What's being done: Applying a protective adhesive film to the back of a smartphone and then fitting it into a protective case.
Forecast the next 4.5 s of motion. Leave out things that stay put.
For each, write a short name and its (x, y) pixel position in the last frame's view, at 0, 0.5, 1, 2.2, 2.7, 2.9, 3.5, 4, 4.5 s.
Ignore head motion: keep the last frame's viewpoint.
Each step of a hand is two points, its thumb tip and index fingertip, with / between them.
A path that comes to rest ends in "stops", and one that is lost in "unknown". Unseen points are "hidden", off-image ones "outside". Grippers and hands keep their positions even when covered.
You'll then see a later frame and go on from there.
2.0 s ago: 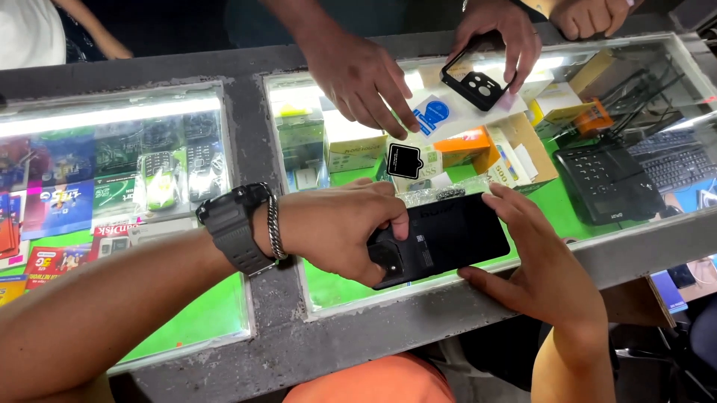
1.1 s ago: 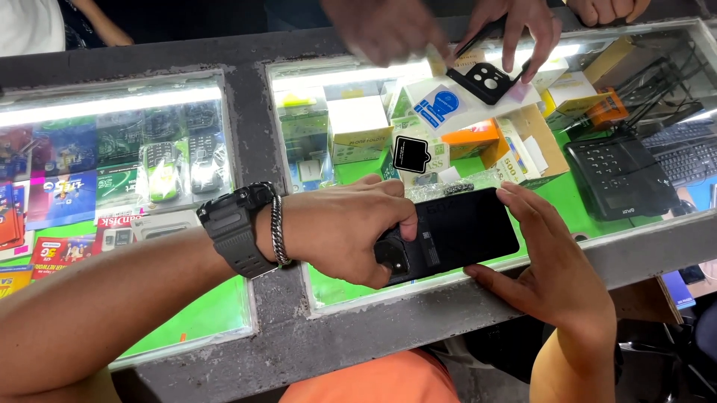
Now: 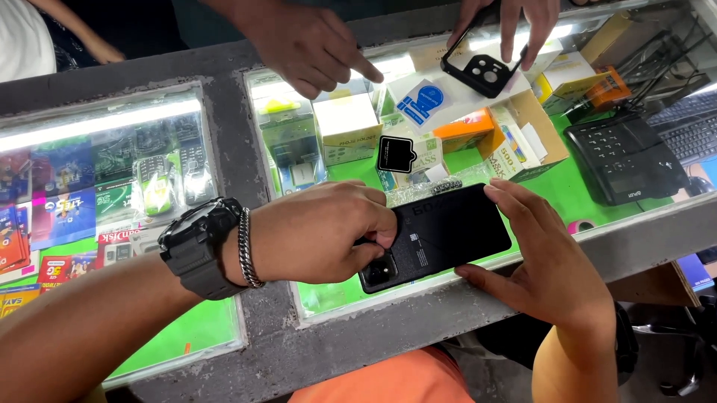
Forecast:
left hand: (377, 249)/(369, 255) (373, 247)/(373, 261) (369, 250)/(368, 266) (358, 253)/(364, 270) (358, 258)/(361, 274) (354, 257)/(358, 274) (336, 255)/(343, 276) (333, 260)/(333, 274) (326, 264)/(328, 267)

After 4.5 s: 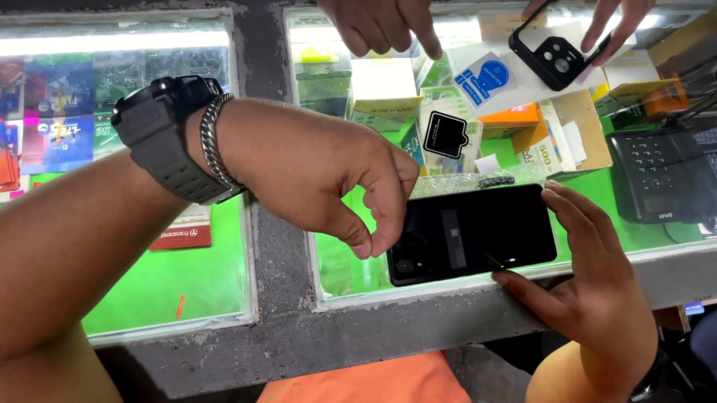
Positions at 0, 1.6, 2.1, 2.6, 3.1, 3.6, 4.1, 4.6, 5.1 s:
black smartphone: (470, 234) (472, 237) (466, 217) (458, 190) (457, 221) (455, 216) (464, 215) stops
left hand: (369, 254)/(371, 258) (434, 183)/(433, 198) (427, 175)/(427, 192) (396, 222)/(414, 183) (377, 243)/(407, 193) (379, 243)/(407, 194) (384, 241)/(421, 190) (386, 241)/(418, 191) (380, 243)/(418, 189)

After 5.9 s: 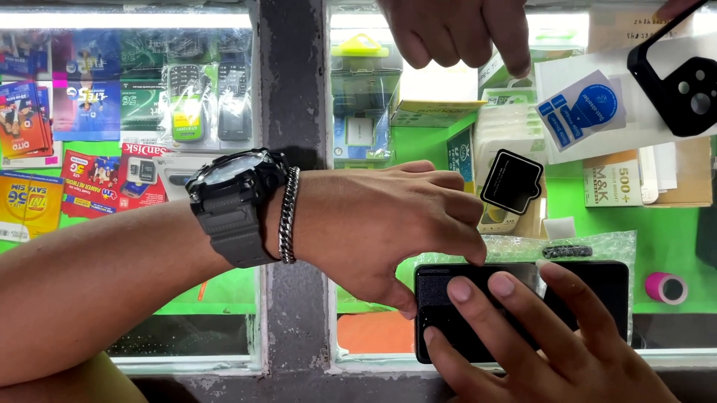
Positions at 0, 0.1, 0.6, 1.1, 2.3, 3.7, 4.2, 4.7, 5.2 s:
black smartphone: (521, 312) (521, 313) (519, 311) (523, 313) (526, 310) (538, 341) (539, 350) (531, 336) (529, 337)
left hand: (407, 328)/(461, 274) (406, 326)/(456, 275) (410, 325)/(454, 274) (411, 327)/(470, 273) (419, 326)/(476, 269) outside/(470, 285) (483, 377)/(471, 288) outside/(466, 364) outside
right hand: (438, 382)/(435, 333) (434, 378)/(432, 332) (463, 370)/(448, 330) (453, 349)/(429, 343) (464, 380)/(450, 321) (550, 385)/(620, 293) (559, 400)/(628, 309) (562, 396)/(624, 310) (559, 393)/(640, 317)

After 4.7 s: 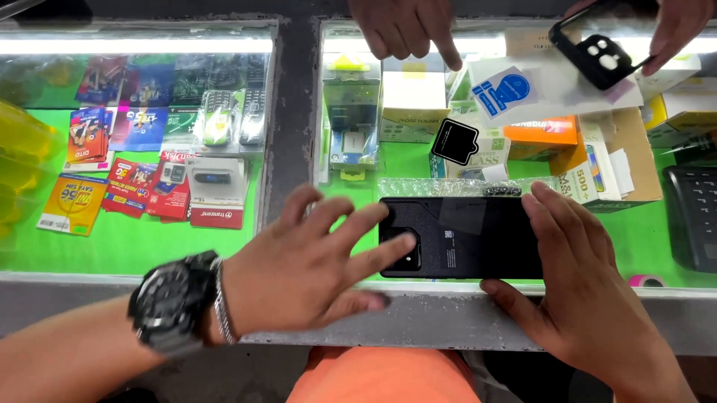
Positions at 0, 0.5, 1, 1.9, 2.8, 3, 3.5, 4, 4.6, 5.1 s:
black smartphone: (464, 237) (462, 239) (465, 207) (468, 220) (480, 239) (479, 253) (490, 259) (498, 249) (491, 254) (484, 258)
clear bubble wrap sleeve: (459, 188) (459, 188) (459, 188) (451, 236) (455, 244) (457, 255) (474, 254) (481, 243) (468, 253) (465, 259)
left hand: (381, 305)/(406, 242) (368, 335)/(406, 272) (380, 249)/(385, 171) (369, 237)/(393, 206) (283, 220)/(277, 215) (158, 192)/(153, 157) (117, 202)/(109, 152) (122, 195)/(109, 149) (123, 195)/(111, 151) (123, 204)/(111, 158)
right hand: (492, 288)/(523, 202) (492, 291)/(532, 203) (489, 242)/(526, 176) (485, 273)/(551, 209) (492, 293)/(571, 199) (490, 308)/(573, 211) (493, 325)/(582, 231) (529, 306)/(642, 225) (510, 310)/(616, 224) (519, 320)/(596, 227)

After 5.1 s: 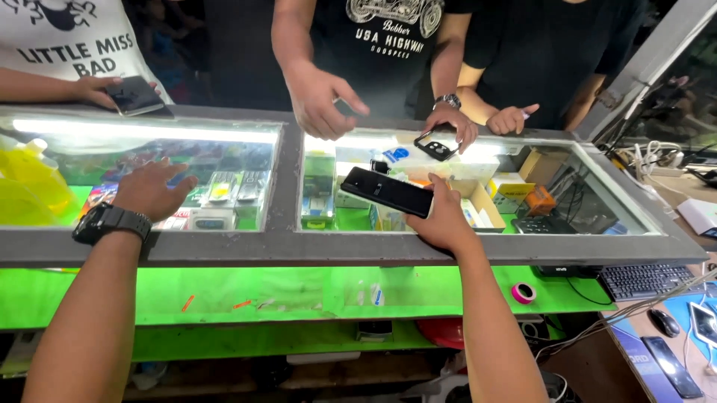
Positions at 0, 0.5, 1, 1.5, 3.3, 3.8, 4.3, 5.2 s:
black smartphone: (388, 193) (387, 192) (388, 194) (391, 192) (366, 158) (362, 152) (365, 149) (385, 162)

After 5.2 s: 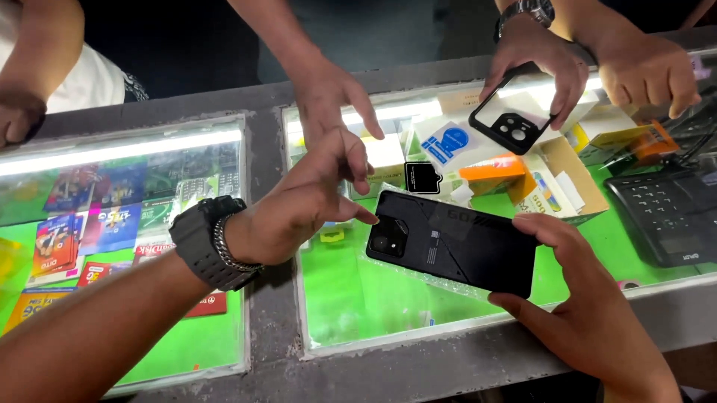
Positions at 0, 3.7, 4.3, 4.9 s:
black smartphone: (450, 243) outside stops
clear bubble wrap sleeve: (435, 280) (508, 318) (441, 259) (413, 231)
left hand: (346, 216)/(356, 177) (492, 285)/(496, 300) (392, 283)/(386, 284) (400, 289)/(388, 269)
right hand: (499, 299)/(514, 223) outside (473, 206)/(464, 214) (388, 270)/(393, 275)

